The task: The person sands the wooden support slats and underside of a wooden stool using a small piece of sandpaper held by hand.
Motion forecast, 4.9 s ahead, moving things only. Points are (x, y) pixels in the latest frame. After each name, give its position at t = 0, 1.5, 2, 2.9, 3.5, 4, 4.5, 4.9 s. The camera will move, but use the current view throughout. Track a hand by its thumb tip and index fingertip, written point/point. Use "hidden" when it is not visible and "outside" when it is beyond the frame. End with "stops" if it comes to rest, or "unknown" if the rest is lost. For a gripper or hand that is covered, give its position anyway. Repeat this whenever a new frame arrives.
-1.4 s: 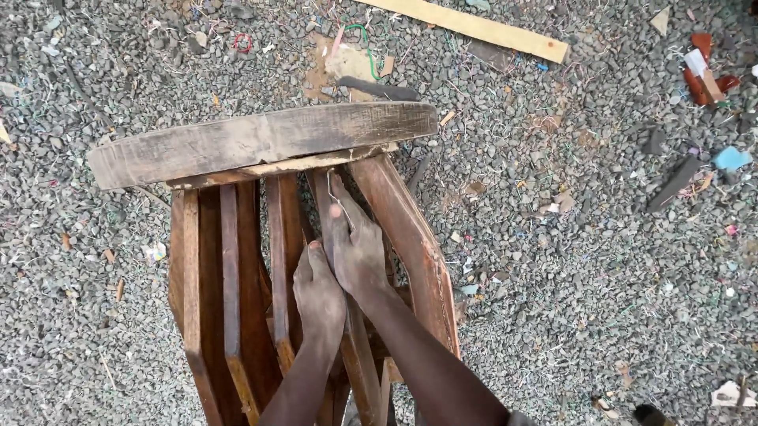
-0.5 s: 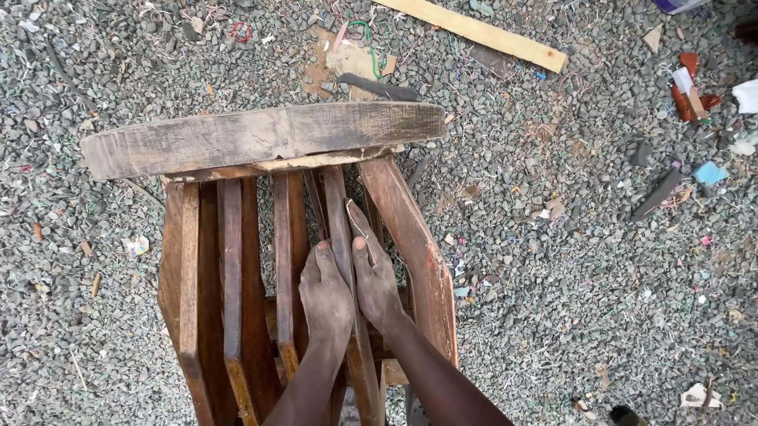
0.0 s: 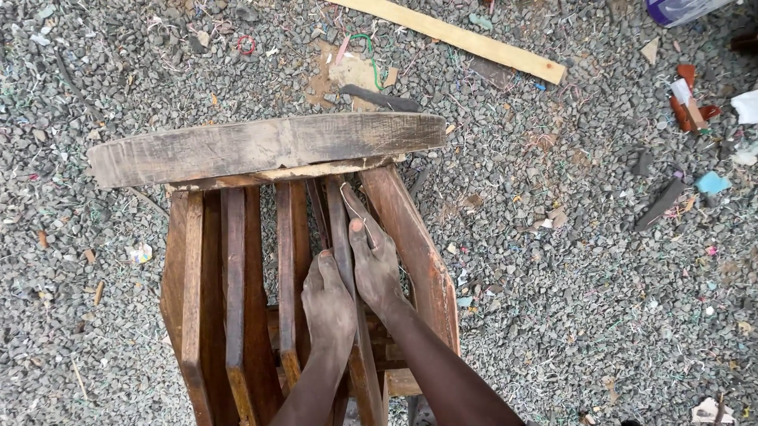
small folded green sandpaper: (358, 213) (358, 282) (358, 322) (363, 330) (373, 336) (385, 398) outside outside
left hand: (318, 260)/(322, 255) (324, 255)/(337, 259) (321, 257)/(351, 253) (318, 261)/(345, 254) (342, 338)/(330, 296) (349, 341)/(340, 302) (347, 347)/(336, 306) (344, 338)/(334, 293)
right hand: (353, 222)/(342, 191) (363, 313)/(364, 271) (364, 349)/(360, 308) (372, 357)/(365, 322) (377, 376)/(372, 336) outside/(383, 377) outside outside/(385, 414)

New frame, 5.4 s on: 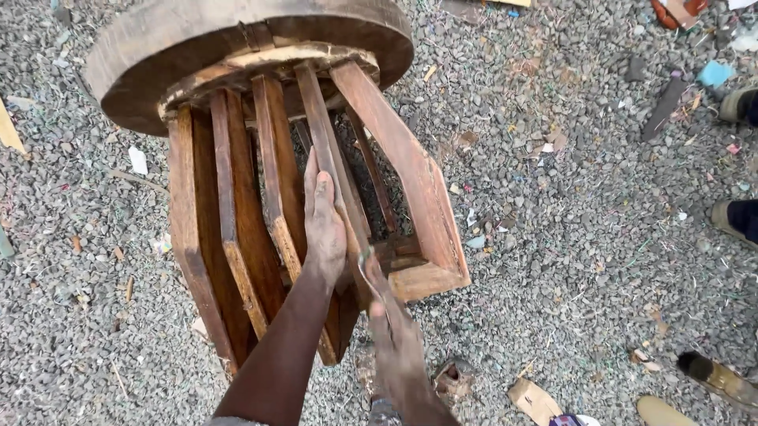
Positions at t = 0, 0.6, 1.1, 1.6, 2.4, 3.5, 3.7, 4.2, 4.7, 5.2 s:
small folded green sandpaper: (371, 276) (364, 249) (346, 217) (334, 189) (327, 100) (322, 78) (326, 76) (322, 88) (324, 75) (331, 94)
left hand: (324, 175)/(313, 148) (325, 174)/(314, 148) (319, 176)/(311, 152) (321, 178)/(311, 147) (329, 184)/(324, 164) (324, 172)/(317, 159) (327, 167)/(320, 156) (325, 169)/(313, 162) (324, 168)/(315, 161) (320, 180)/(320, 165)
right hand: (368, 298)/(362, 260) (363, 271)/(358, 239) (351, 246)/(352, 209) (363, 290)/(369, 253) (330, 121)/(326, 112) (324, 87)/(323, 78) (313, 79)/(316, 92) (310, 71)/(327, 76) (315, 65)/(326, 109) (323, 95)/(327, 101)

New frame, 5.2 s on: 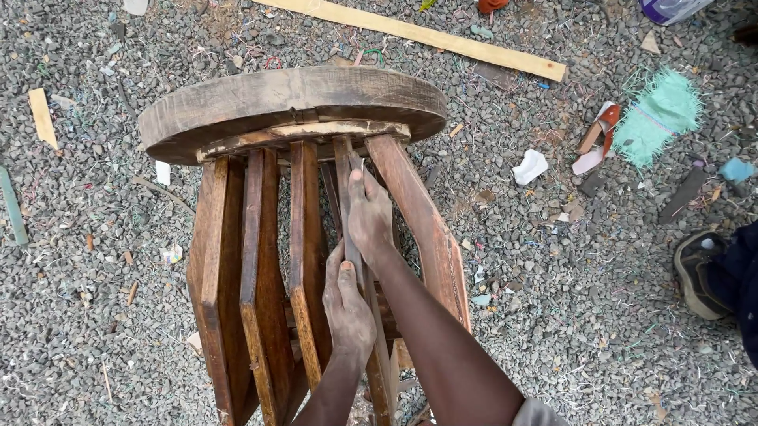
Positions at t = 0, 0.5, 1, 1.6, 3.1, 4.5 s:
small folded green sandpaper: (360, 172) (364, 180) (373, 268) (369, 290) outside (352, 205)
left hand: (341, 263)/(341, 239) (342, 266)/(344, 242) (348, 269)/(353, 243) (340, 270)/(342, 246) (345, 395)/(348, 356) (356, 241)/(362, 183)
right hand: (354, 178)/(355, 172) (361, 186)/(358, 177) (377, 343)/(371, 310) (367, 327)/(360, 279) outside/(436, 402) (353, 275)/(377, 242)

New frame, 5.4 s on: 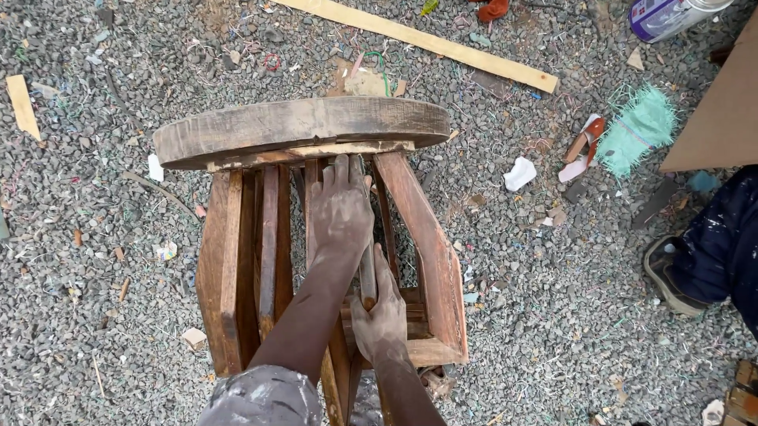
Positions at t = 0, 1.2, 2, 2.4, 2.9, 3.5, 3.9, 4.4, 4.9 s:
small folded green sandpaper: (353, 173) (357, 196) (365, 227) (351, 225) (343, 287) (353, 259) (359, 270) (356, 192) (347, 175)
left hand: (348, 202)/(352, 160) (373, 238)/(379, 207) (377, 258)/(380, 228) (364, 254)/(365, 217) (370, 316)/(367, 283) (382, 294)/(370, 257) (385, 296)/(368, 259) (372, 216)/(365, 177) (346, 205)/(349, 161)
right hand: (355, 296)/(380, 247) (357, 290)/(391, 248) (361, 289)/(411, 244) (352, 298)/(372, 249) (349, 300)/(371, 257) (354, 321)/(385, 280) (358, 334)/(393, 293) (352, 326)/(382, 280) (361, 327)/(380, 276)

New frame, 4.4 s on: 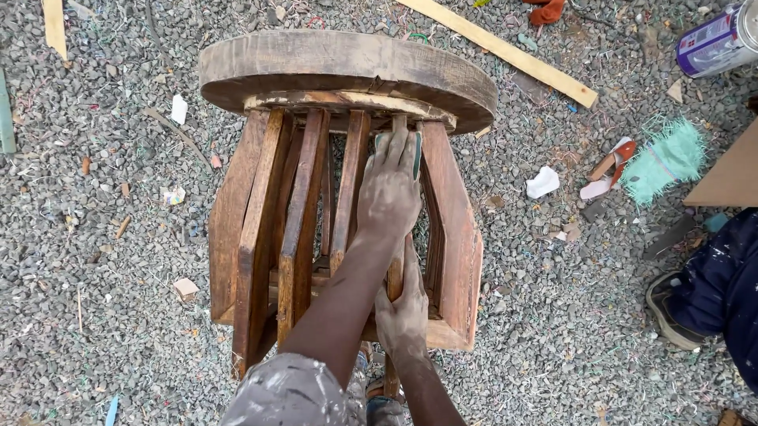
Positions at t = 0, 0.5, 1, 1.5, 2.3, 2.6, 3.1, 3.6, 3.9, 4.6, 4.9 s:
small folded green sandpaper: (398, 151) (392, 134) (401, 134) (407, 147) (403, 193) (401, 197) (384, 151) (395, 136) (384, 209) (393, 190) (404, 400)
left hand: (409, 181)/(411, 138) (384, 165)/(396, 119) (378, 163)/(399, 117) (419, 182)/(420, 145) (416, 228)/(421, 186) (416, 217)/(420, 179) (406, 175)/(402, 143) (417, 167)/(411, 135) (408, 236)/(410, 198) (420, 222)/(411, 180) outside/(423, 395)
right hand: (373, 283)/(410, 245) (382, 287)/(412, 237) (386, 283)/(414, 234) (389, 287)/(419, 235) (381, 286)/(412, 244) (373, 290)/(416, 249) (379, 281)/(412, 241) (382, 285)/(414, 241) (383, 278)/(409, 248) (365, 314)/(399, 275) outside/(410, 383)

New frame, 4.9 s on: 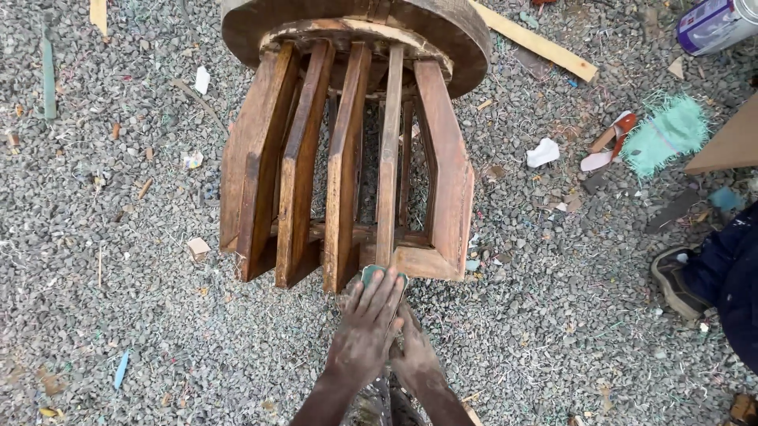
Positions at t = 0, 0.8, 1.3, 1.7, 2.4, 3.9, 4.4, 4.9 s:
small folded green sandpaper: (384, 280) (375, 233) (374, 227) (383, 183) (375, 179) (370, 211) (392, 162) (391, 178)
left hand: (399, 311)/(400, 272) (411, 255)/(392, 214) (408, 249)/(393, 208) (415, 213)/(399, 174) (409, 206)/(387, 166) (392, 231)/(387, 193) (409, 223)/(410, 181) (398, 245)/(399, 216)
right hand: (378, 326)/(396, 292) (429, 217)/(393, 214) (428, 213)/(396, 213) (422, 207)/(396, 203) (406, 207)/(398, 209) (425, 218)/(392, 211) (440, 216)/(397, 213) (443, 218)/(397, 215)

